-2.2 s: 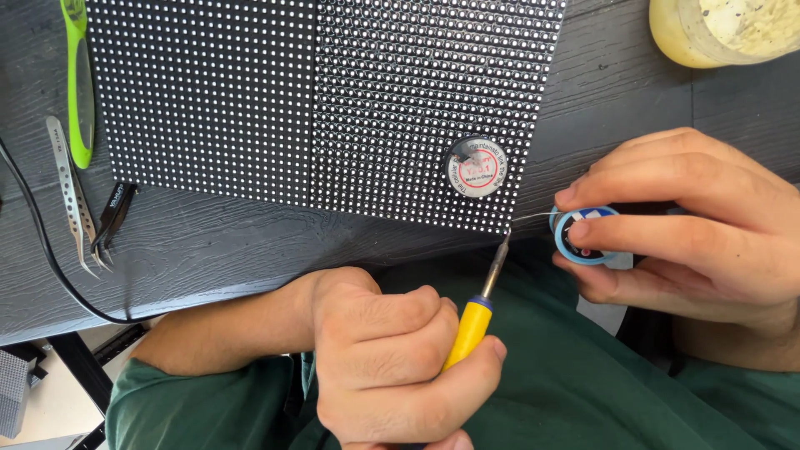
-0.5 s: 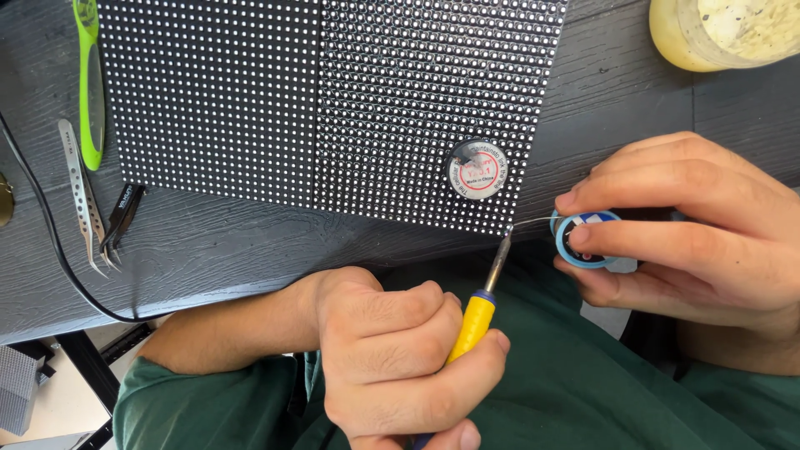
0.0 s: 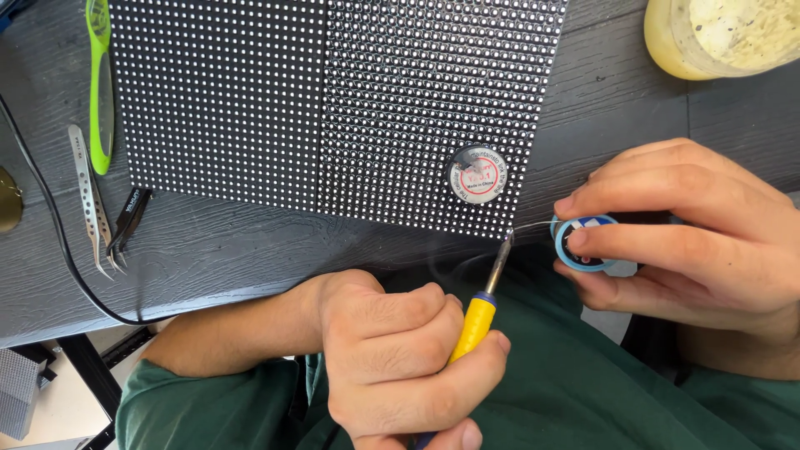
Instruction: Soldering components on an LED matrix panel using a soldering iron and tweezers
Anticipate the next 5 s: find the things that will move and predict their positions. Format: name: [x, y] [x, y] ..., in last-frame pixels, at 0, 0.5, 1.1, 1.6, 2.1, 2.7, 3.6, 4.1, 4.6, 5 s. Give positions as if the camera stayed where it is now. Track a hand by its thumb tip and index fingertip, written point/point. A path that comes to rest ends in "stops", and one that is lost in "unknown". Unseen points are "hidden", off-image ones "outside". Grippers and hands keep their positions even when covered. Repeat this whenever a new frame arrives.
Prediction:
left hand: [468, 435]/[490, 353] [472, 437]/[488, 355] [474, 437]/[486, 365] [473, 442]/[485, 364] [472, 439]/[484, 363] [474, 438]/[484, 367] [475, 436]/[487, 364] [476, 442]/[478, 373] stops

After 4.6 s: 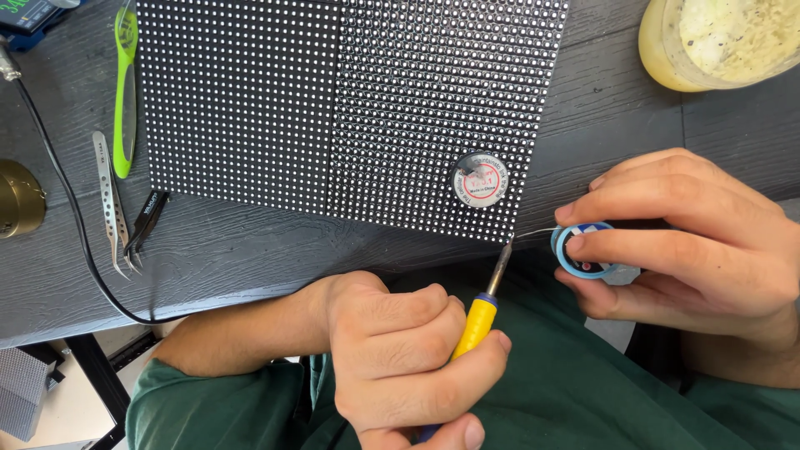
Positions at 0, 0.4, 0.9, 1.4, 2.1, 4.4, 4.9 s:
soldering iron with yellow and blue handle: [478, 329] [478, 329] [478, 329] [477, 330] [477, 330] outside outside
left hand: [474, 425]/[477, 363] [473, 425]/[476, 363] [474, 426]/[472, 367] [472, 430]/[471, 372] [474, 429]/[472, 370] outside outside

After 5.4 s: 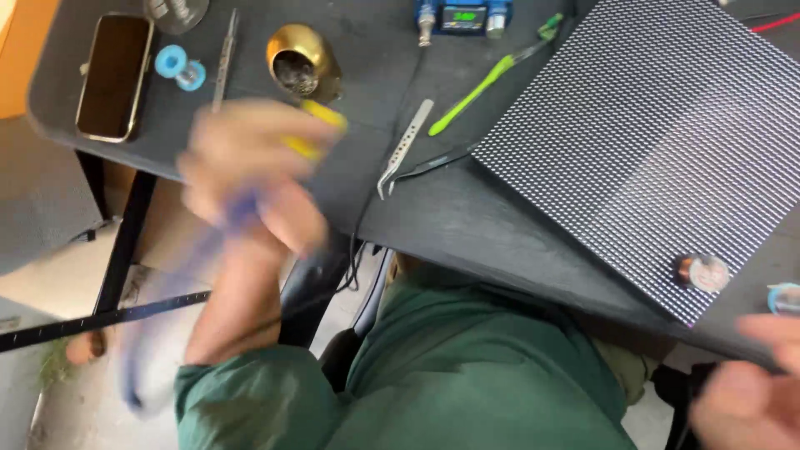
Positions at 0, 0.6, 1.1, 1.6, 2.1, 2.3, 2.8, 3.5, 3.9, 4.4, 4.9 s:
soldering iron with yellow and blue handle: [298, 140] [792, 366] outside outside outside outside outside [799, 402] outside [799, 414] [791, 411]
black tweezers: [430, 165] [430, 165] [440, 158] [440, 126] [660, 336] [643, 299] [635, 306] [637, 317] stops
left hand: [298, 196]/[301, 184] [484, 186]/[476, 180] [481, 177]/[498, 152] [528, 170]/[547, 127] outside [799, 326]/outside [781, 323]/[791, 308] [787, 327]/[790, 314] [780, 328]/[786, 316] stops
right hand: [706, 378]/[778, 352] [746, 399]/[791, 402] outside outside outside outside outside outside outside outside/[799, 437] outside/[789, 433]

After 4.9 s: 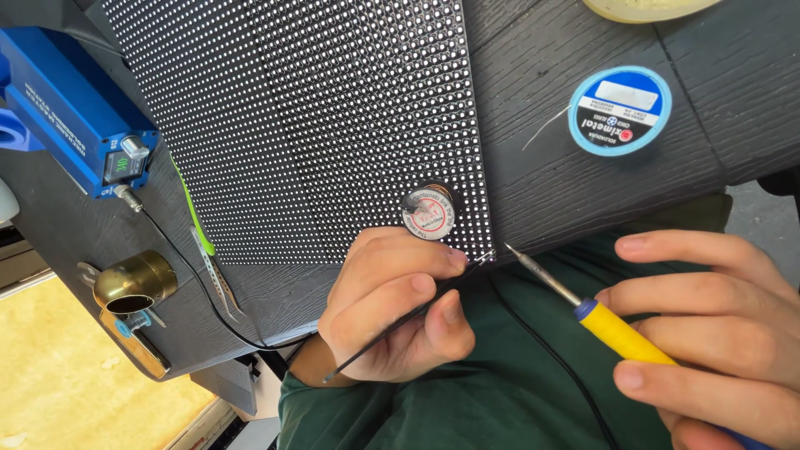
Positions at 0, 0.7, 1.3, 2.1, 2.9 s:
soldering iron with yellow and blue handle: [624, 339] [616, 341] [611, 340] stops
right hand: outside/[628, 382] outside/[618, 382] outside/[615, 374] outside/[609, 374] [681, 449]/[607, 375]

